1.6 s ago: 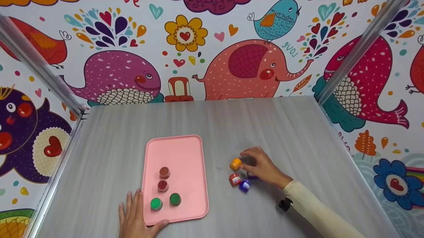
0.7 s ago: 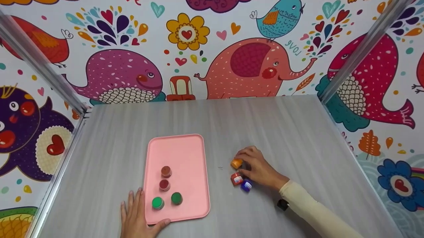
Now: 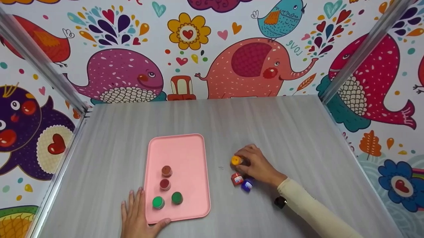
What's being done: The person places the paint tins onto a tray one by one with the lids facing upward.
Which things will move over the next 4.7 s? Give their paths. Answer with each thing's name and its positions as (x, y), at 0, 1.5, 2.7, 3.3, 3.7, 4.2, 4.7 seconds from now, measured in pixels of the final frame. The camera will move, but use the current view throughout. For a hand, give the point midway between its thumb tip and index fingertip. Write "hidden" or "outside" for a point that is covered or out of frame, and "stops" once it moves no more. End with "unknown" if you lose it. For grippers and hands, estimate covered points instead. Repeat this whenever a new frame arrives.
yellow paint tin: (237, 161) (193, 159) (169, 156) stops
right hand: (234, 165) (192, 165) (167, 163) (164, 161) (167, 159) (186, 158) (208, 158)

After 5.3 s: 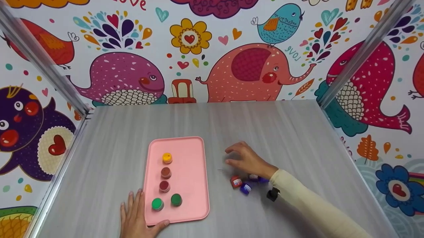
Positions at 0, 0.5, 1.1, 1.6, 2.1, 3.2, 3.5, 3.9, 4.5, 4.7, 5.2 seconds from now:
orange-red paint tin: (236, 182) (236, 182) (235, 182) (234, 182) (235, 183) (223, 174) (215, 173) (204, 174) (189, 166) (186, 163) (180, 150)
right hand: (225, 160) (234, 174) (235, 181) (233, 185) (234, 187) (222, 180) (213, 179) (203, 180) (189, 172) (186, 167) (179, 155)

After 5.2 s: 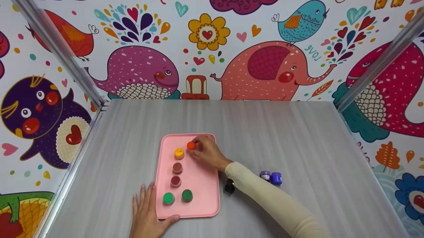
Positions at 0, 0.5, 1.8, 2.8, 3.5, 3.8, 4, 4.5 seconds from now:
orange-red paint tin: (191, 146) (184, 143) stops
right hand: (191, 151) (182, 146) (209, 144) (248, 165) (260, 182) (259, 185) (258, 187) (250, 190)

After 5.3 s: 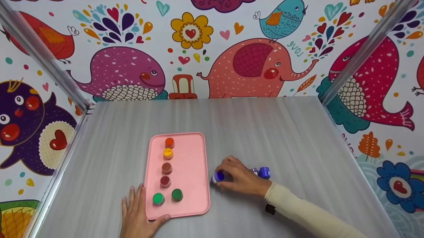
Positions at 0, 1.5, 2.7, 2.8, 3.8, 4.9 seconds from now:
deep blue paint tin: (218, 177) (180, 178) stops
right hand: (216, 182) (179, 182) (237, 171) (244, 170) (253, 177) (247, 180)

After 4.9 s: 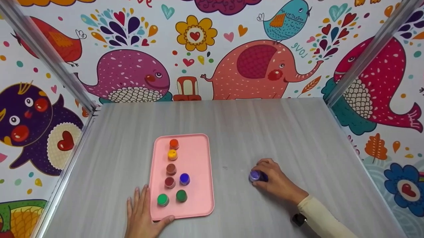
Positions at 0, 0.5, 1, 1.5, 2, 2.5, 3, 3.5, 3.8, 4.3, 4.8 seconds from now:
dark indigo paint tin: (254, 175) (243, 170) (225, 165) (207, 164) (193, 165) (187, 165) stops
right hand: (252, 181) (241, 175) (222, 169) (203, 169) (189, 169) (184, 169) (202, 165) (227, 163) (239, 165) (254, 167) (265, 173)

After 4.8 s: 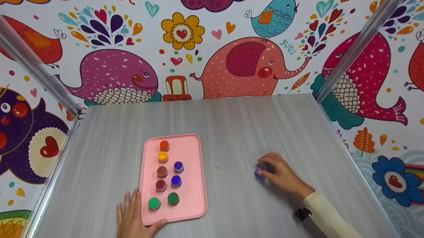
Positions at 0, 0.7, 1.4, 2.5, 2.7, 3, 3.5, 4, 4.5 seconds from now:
bright blue paint tin: (260, 174) (261, 173) (262, 170) (229, 161) (222, 158) (213, 155) (201, 151) (187, 154) (182, 154)
right hand: (257, 171) (260, 174) (260, 173) (228, 164) (221, 162) (213, 159) (200, 155) (188, 157) (182, 158)

